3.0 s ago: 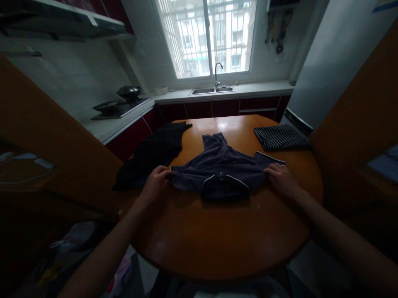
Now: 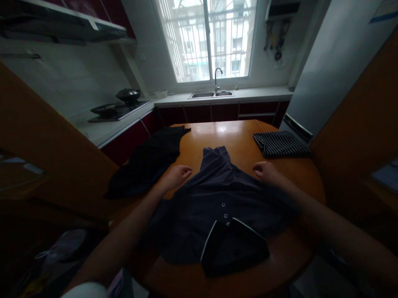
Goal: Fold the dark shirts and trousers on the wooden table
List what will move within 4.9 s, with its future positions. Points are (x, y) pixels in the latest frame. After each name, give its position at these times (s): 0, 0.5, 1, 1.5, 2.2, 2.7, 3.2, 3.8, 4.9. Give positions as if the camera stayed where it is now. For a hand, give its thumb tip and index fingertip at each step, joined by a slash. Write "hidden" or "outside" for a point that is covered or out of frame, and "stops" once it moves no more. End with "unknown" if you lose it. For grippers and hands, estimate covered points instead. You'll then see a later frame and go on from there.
navy polo shirt with white trim: (221, 190) (222, 192) (221, 193) (223, 183) (222, 149) (222, 153) (223, 182) stops
left hand: (194, 175)/(192, 177) (203, 158)/(200, 159) (213, 150)/(213, 151) (197, 133)/(198, 130) (186, 172)/(191, 162) (179, 178)/(184, 178) (180, 199)/(184, 198) (199, 155)/(194, 150) (199, 144)/(197, 140)
right hand: (255, 173)/(251, 173) (242, 162)/(242, 161) (233, 159)/(235, 158) (251, 127)/(246, 123) (252, 162)/(247, 159) (264, 180)/(258, 180) (267, 197)/(263, 201) (237, 153)/(239, 147) (236, 140)/(238, 136)

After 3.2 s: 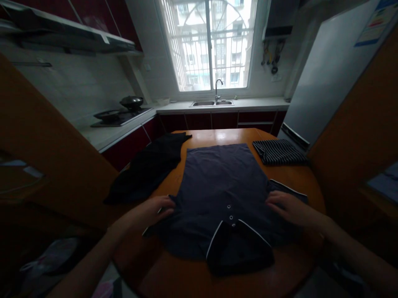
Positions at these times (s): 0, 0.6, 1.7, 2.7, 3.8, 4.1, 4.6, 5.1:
left hand: (181, 204)/(185, 203) (200, 160)/(195, 156) (200, 150)/(198, 146) (214, 191)/(216, 181) (195, 223)/(200, 208) (201, 216)/(204, 200) (217, 172)/(215, 164) (216, 172)/(215, 165)
right hand: (267, 203)/(263, 207) (237, 159)/(239, 154) (236, 147)/(238, 143) (243, 183)/(243, 174) (299, 198)/(296, 192) (289, 195)/(290, 187) (235, 166)/(240, 160) (238, 146)/(245, 143)

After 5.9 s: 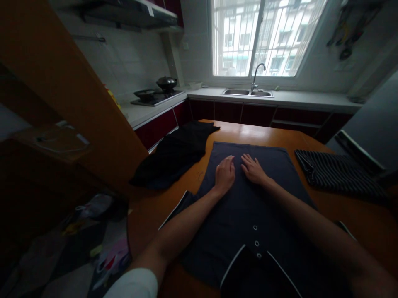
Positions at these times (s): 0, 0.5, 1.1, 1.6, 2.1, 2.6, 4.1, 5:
left hand: (232, 164)/(233, 157) (199, 157)/(201, 152) (206, 158)/(209, 152) (220, 162)/(225, 160) (221, 163)/(226, 160) (219, 163)/(223, 160) (176, 213)/(172, 212) (190, 207)/(187, 208)
right hand: (241, 166)/(240, 158) (213, 158)/(213, 151) (222, 157)/(222, 149) (245, 160)/(247, 153) (248, 152)/(249, 146) (244, 190)/(241, 179) (240, 195)/(240, 186) (241, 195)/(240, 186)

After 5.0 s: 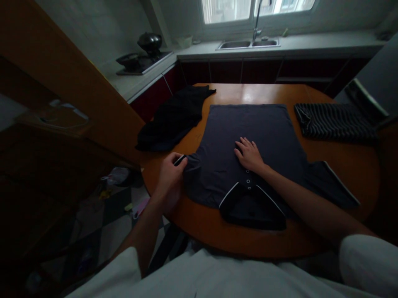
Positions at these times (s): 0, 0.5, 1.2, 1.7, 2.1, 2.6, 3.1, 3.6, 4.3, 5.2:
left hand: (188, 159)/(187, 160) (205, 149)/(205, 147) (196, 144)/(198, 147) (206, 184)/(211, 170) (204, 168)/(207, 155) (213, 165)/(216, 152) (216, 170)/(215, 151) (214, 166)/(213, 150) (205, 203)/(215, 187) (211, 212)/(211, 209)
right hand: (235, 150)/(235, 142) (226, 165)/(220, 160) (229, 172)/(222, 175) (227, 165)/(222, 167) (226, 166)/(219, 166) (226, 164)/(220, 162) (224, 166)/(219, 159) (221, 163)/(216, 156) (219, 169)/(212, 158) (219, 168)/(212, 158)

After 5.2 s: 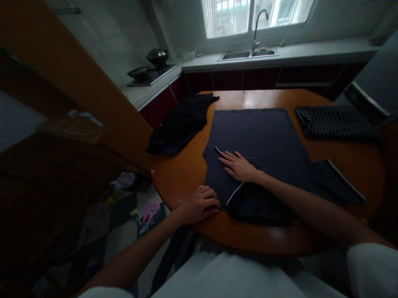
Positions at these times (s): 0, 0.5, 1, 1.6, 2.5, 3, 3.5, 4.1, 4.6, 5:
navy polo shirt with white trim: (252, 152) (251, 151) (251, 152) (251, 152) (252, 150) (253, 152) (254, 152) (255, 148) stops
left hand: (219, 210)/(219, 208) (217, 185)/(225, 181) (219, 166)/(221, 154) (225, 158)/(225, 148) (251, 202)/(264, 183) (244, 198)/(253, 195) (234, 214)/(239, 215) (278, 204)/(298, 197) (281, 185)/(293, 184) (277, 168)/(283, 170)
right hand: (225, 169)/(218, 160) (269, 161)/(259, 151) (230, 182)/(224, 169) (222, 189)/(219, 175) (271, 197)/(262, 180) (272, 197)/(263, 181) (296, 194)/(282, 179) (350, 195)/(340, 184) (341, 189)/(341, 187) (330, 179)/(329, 170)

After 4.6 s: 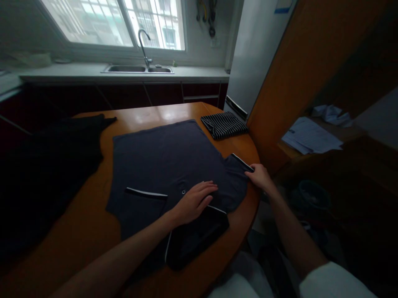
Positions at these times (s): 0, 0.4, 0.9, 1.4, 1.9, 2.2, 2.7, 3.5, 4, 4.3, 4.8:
left hand: (211, 197)/(220, 190) (203, 183)/(209, 181) (206, 187)/(211, 180) (203, 184)/(206, 180) (191, 175)/(197, 169) (160, 168)/(167, 166) (200, 164)/(202, 160) (214, 172)/(219, 161) (209, 170)/(217, 161) (222, 178)/(226, 168) (218, 175)/(219, 165)
right hand: (247, 172)/(246, 171) (238, 171)/(235, 165) (226, 157)/(222, 156) (219, 157)/(221, 159) (225, 153)/(222, 154) (228, 153)/(223, 153) (241, 173)/(238, 161) (241, 200)/(235, 186) (245, 203)/(236, 191) (240, 196)/(232, 183) (221, 165)/(220, 155)

